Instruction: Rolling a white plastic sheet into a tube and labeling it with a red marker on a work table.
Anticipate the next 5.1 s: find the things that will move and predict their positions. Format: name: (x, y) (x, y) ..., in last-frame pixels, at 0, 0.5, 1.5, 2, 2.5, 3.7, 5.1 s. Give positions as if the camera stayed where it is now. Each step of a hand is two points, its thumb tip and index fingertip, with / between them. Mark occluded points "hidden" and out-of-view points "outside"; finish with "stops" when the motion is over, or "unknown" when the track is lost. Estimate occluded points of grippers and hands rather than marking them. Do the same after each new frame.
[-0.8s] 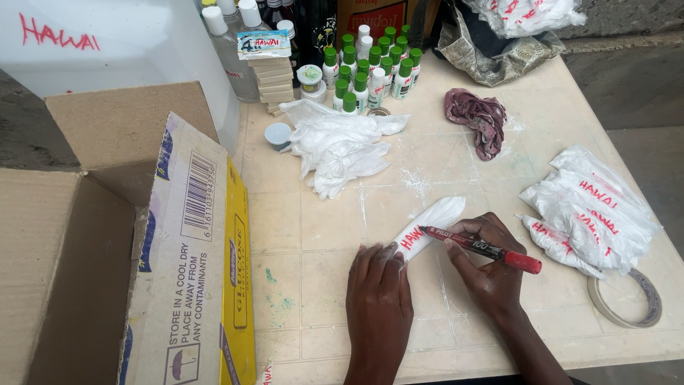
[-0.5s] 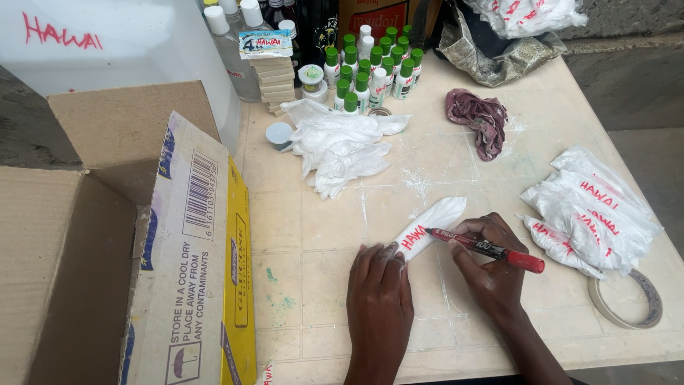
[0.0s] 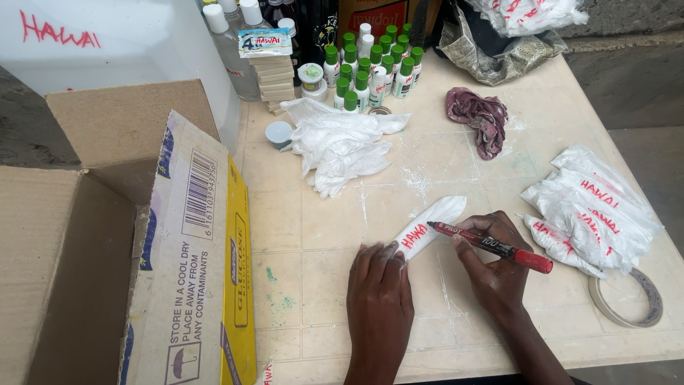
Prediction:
red marker pen: (491, 245) (482, 246) (491, 245) (482, 241) (494, 243) (512, 239) (473, 232)
rolled white plastic tube marked HAWAI: (423, 228) (423, 228) (424, 228) (425, 228) (426, 230) (426, 229) (424, 245)
left hand: (404, 262)/(402, 252) (404, 262)/(403, 254) (403, 261)/(402, 252) (404, 261)/(403, 254) (402, 261)/(403, 256) (403, 261)/(404, 254) (402, 263)/(389, 239)
right hand: (459, 237)/(460, 229) (452, 238)/(455, 233) (461, 238)/(462, 235) (453, 234)/(455, 230) (465, 237)/(465, 235) (486, 219)/(485, 213) (455, 229)/(454, 216)

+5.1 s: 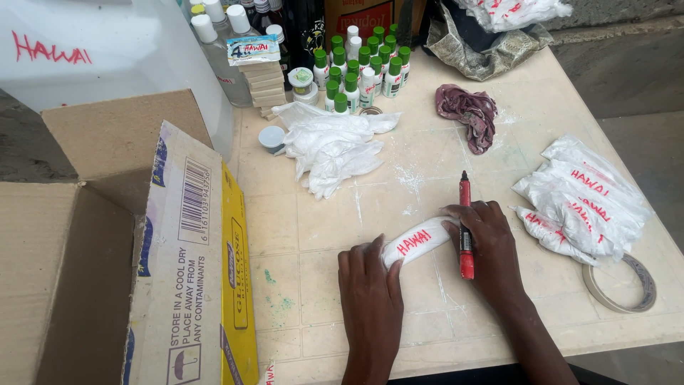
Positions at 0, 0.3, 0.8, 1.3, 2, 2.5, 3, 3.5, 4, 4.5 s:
red marker pen: (466, 226) (464, 228) (475, 233) (482, 238) (569, 235) outside (659, 203) (634, 197) (541, 245) (452, 257)
rolled white plastic tube marked HAWAI: (418, 241) (421, 244) (423, 248) (425, 249) (495, 235) (619, 180) (602, 174) (591, 163) stops
left hand: (397, 259)/(383, 236) (398, 263)/(389, 243) (396, 265)/(396, 255) (397, 264)/(394, 253) (451, 241)/(457, 232) (580, 155)/(580, 150) (554, 153)/(560, 140) (488, 143)/(492, 124) (338, 169)/(330, 150) (322, 175)/(314, 158)
right hand: (449, 224)/(446, 211) (469, 238)/(450, 215) (452, 230)/(447, 218) (454, 233)/(450, 223) (530, 227)/(534, 214) (660, 200)/(677, 182) (648, 202)/(652, 180) (626, 187)/(622, 180) (517, 222)/(516, 207) (430, 247)/(428, 232)

